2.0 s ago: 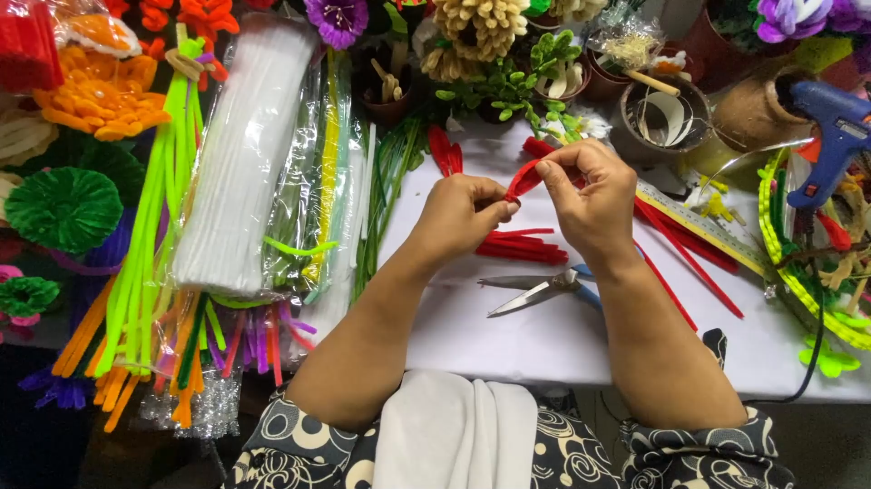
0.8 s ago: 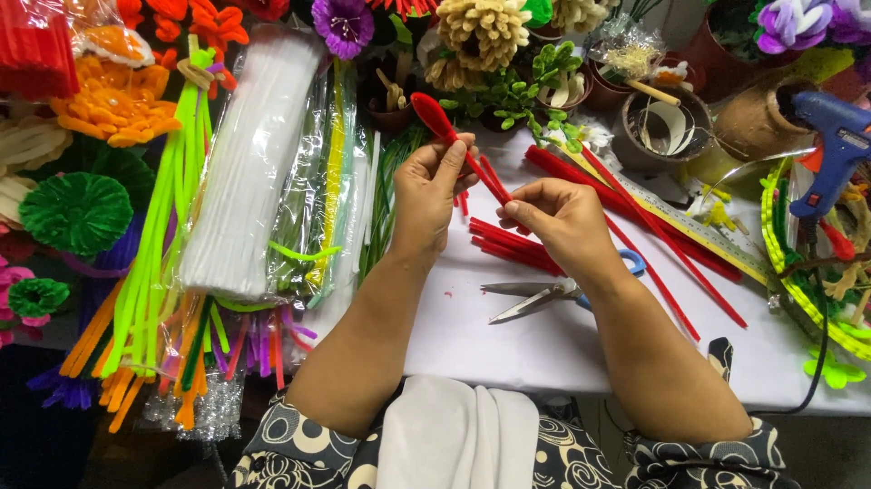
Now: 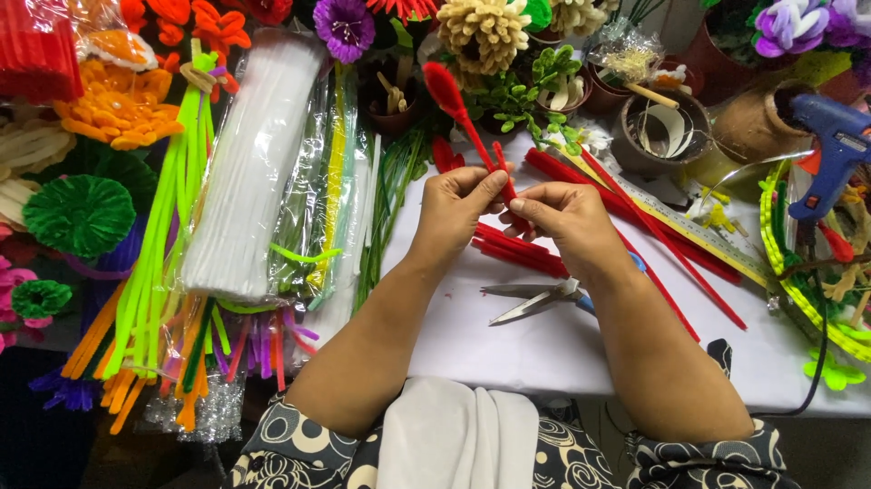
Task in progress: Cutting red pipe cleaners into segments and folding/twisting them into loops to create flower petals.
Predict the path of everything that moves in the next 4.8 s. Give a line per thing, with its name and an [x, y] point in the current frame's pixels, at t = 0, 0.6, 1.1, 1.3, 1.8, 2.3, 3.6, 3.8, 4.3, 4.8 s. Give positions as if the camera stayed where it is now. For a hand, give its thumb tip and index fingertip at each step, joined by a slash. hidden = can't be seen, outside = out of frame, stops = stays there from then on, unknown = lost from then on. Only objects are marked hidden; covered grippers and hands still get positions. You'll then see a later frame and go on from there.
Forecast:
blue-handled scissors: [565, 291] [565, 291] [565, 291] [565, 291] [565, 291] [565, 291] [567, 280] [556, 271] [498, 228] [471, 215]
red pipe cleaner petal: [445, 90] [448, 90] [462, 83] [478, 76] [468, 93] [561, 145] [575, 185] [575, 186] [536, 163] [485, 160]
short red pipe cleaner segment: [505, 173] [507, 171] [504, 168] [502, 165] [491, 194] hidden hidden hidden hidden hidden
left hand: [511, 171]/[512, 177] [512, 176]/[512, 177] [514, 172]/[518, 172] [509, 174]/[521, 169] [488, 170]/[506, 169] [511, 203]/[523, 217] [517, 212]/[526, 230] [515, 216]/[526, 232] [481, 191]/[489, 206] [454, 181]/[464, 195]
right hand: [504, 202]/[505, 201] [503, 204]/[506, 202] [504, 203]/[507, 204] [502, 201]/[503, 203] [495, 220]/[493, 228] [597, 312]/[594, 273] [579, 341]/[579, 329] [561, 316]/[563, 310] [537, 261]/[534, 278] [499, 245]/[512, 257]

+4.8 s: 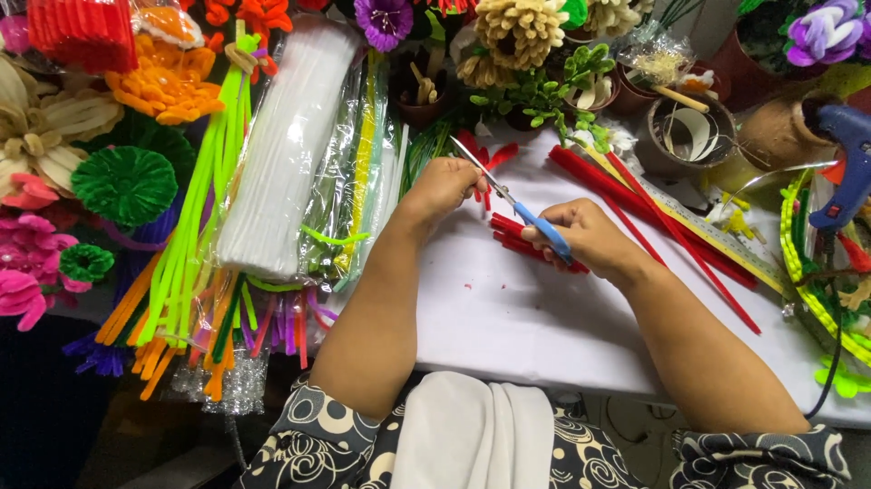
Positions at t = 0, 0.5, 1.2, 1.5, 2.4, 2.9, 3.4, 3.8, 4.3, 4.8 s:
blue-handled scissors: [510, 200] [613, 245] [692, 256] stops
short red pipe cleaner segment: hidden [468, 216] [502, 176] [505, 169] [537, 173] [539, 174] [539, 208] [550, 194] stops
left hand: [479, 172]/[488, 187] [491, 168]/[503, 175] [488, 146]/[500, 137] [493, 147]/[505, 138] [527, 160]/[522, 135] [528, 161]/[517, 143] [532, 212]/[535, 205] [523, 213]/[524, 210] stops
right hand: [523, 236]/[535, 249] [635, 294]/[654, 293] [542, 200]/[529, 193] [517, 191]/[510, 191] [550, 191]/[542, 190] [556, 190]/[553, 179] [550, 213]/[541, 202] [578, 181]/[568, 175] [571, 185]/[569, 175] [565, 189]/[568, 184]

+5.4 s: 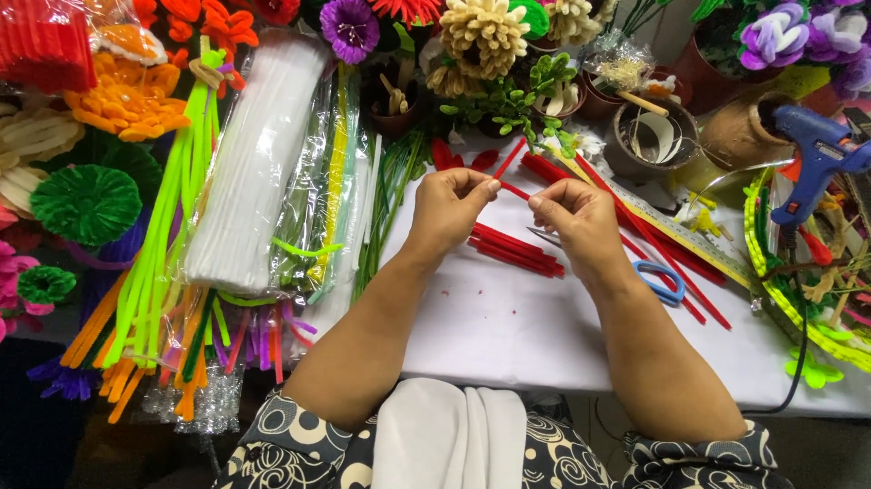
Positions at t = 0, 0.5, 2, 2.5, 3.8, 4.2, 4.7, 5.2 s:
short red pipe cleaner segment: [510, 187] [496, 194] [536, 201] [537, 199] [525, 191] [518, 189] [511, 192] [518, 185]
left hand: [495, 186]/[499, 184] [496, 177]/[500, 180] [531, 212]/[530, 181] [533, 210]/[532, 193] [519, 191]/[519, 191] [511, 183]/[512, 187] [508, 183]/[509, 187] [521, 188]/[520, 175]
right hand: [530, 199]/[534, 201] [497, 217]/[500, 218] [551, 181]/[554, 178] [556, 179]/[557, 177] [546, 186]/[549, 181] [531, 201]/[533, 201] [506, 207]/[508, 205] [517, 197]/[517, 198]

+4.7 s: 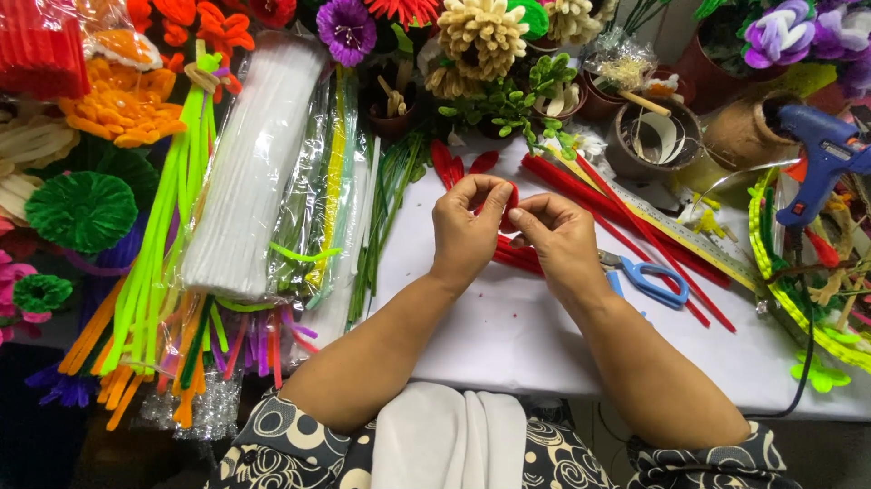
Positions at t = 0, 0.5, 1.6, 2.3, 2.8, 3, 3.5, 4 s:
short red pipe cleaner segment: [512, 196] [519, 188] [509, 186] [507, 198] [526, 182] [529, 190] [536, 203] [525, 209]
left hand: [509, 186]/[510, 190] [522, 191]/[521, 178] [524, 191]/[524, 189] [526, 205]/[526, 189] [497, 170]/[501, 177] [523, 192]/[517, 191] [534, 215]/[532, 206] [519, 210]/[518, 208]
right hand: [506, 210]/[509, 208] [518, 201]/[518, 201] [507, 202]/[520, 194] [526, 198]/[527, 182] [554, 185]/[558, 173] [543, 193]/[547, 182] [544, 192]/[545, 180] [540, 202]/[537, 189]

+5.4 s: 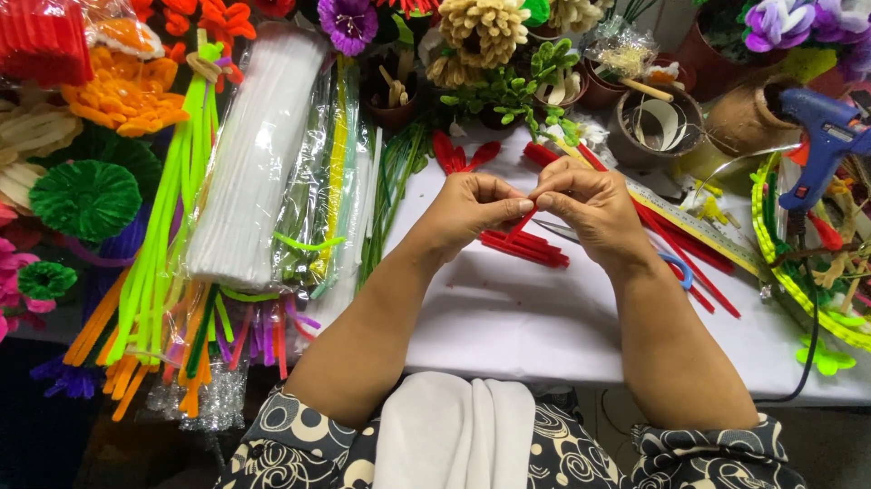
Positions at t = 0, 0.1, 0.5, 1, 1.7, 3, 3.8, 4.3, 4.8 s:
short red pipe cleaner segment: [527, 213] [528, 213] [532, 192] [533, 197] [541, 187] [525, 175] [514, 179] [512, 182] [507, 184]
left hand: [529, 208]/[526, 202] [528, 207]/[528, 201] [527, 197]/[524, 193] [528, 201]/[525, 195] [535, 206]/[532, 196] [529, 183]/[504, 146] [530, 186]/[492, 121] [530, 187]/[481, 128] [529, 186]/[480, 128]
right hand: [535, 199]/[534, 193] [534, 197]/[532, 194] [556, 178]/[551, 171] [545, 182]/[546, 179] [560, 164]/[559, 160] [562, 167]/[563, 163] [540, 177]/[538, 163] [537, 186]/[542, 176] [531, 188]/[529, 176]

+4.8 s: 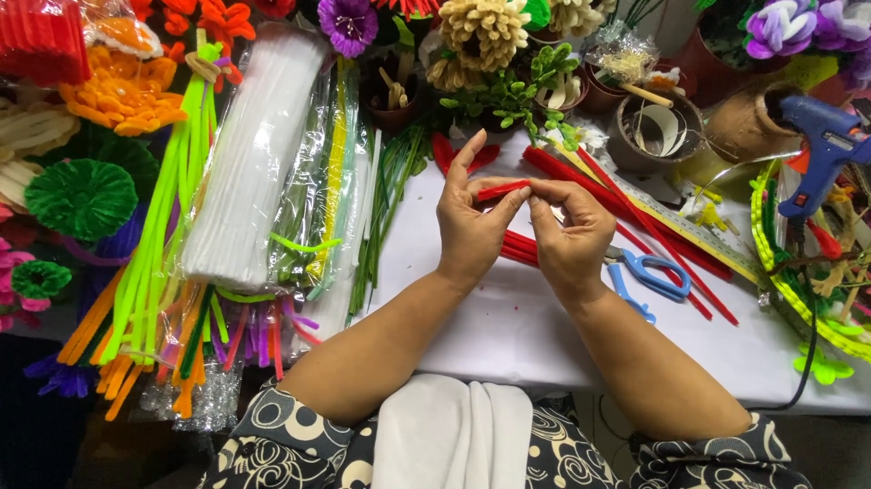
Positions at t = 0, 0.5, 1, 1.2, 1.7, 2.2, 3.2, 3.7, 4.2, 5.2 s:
short red pipe cleaner segment: [505, 189] [505, 183] [531, 186] [528, 182] [528, 181] [517, 191] [486, 166] [497, 166] [501, 169] [530, 195]
long red pipe cleaner: [656, 236] [656, 236] [656, 236] [656, 236] [656, 236] [656, 236] [641, 251] [648, 251] [647, 250] [639, 246]
left hand: [528, 191]/[479, 131] [522, 186]/[496, 138] [530, 186]/[509, 132] [526, 186]/[506, 136] [524, 186]/[519, 157] [511, 177]/[510, 177] [480, 157]/[478, 143] [504, 173]/[459, 118] [509, 178]/[459, 113] [533, 197]/[516, 131]
right hand: [530, 193]/[528, 181] [509, 204]/[511, 190] [529, 193]/[529, 187] [529, 185]/[529, 182] [531, 187]/[529, 184] [534, 199]/[532, 196] [540, 202]/[537, 205] [557, 200]/[549, 200] [553, 202]/[547, 202] [552, 195]/[544, 170]

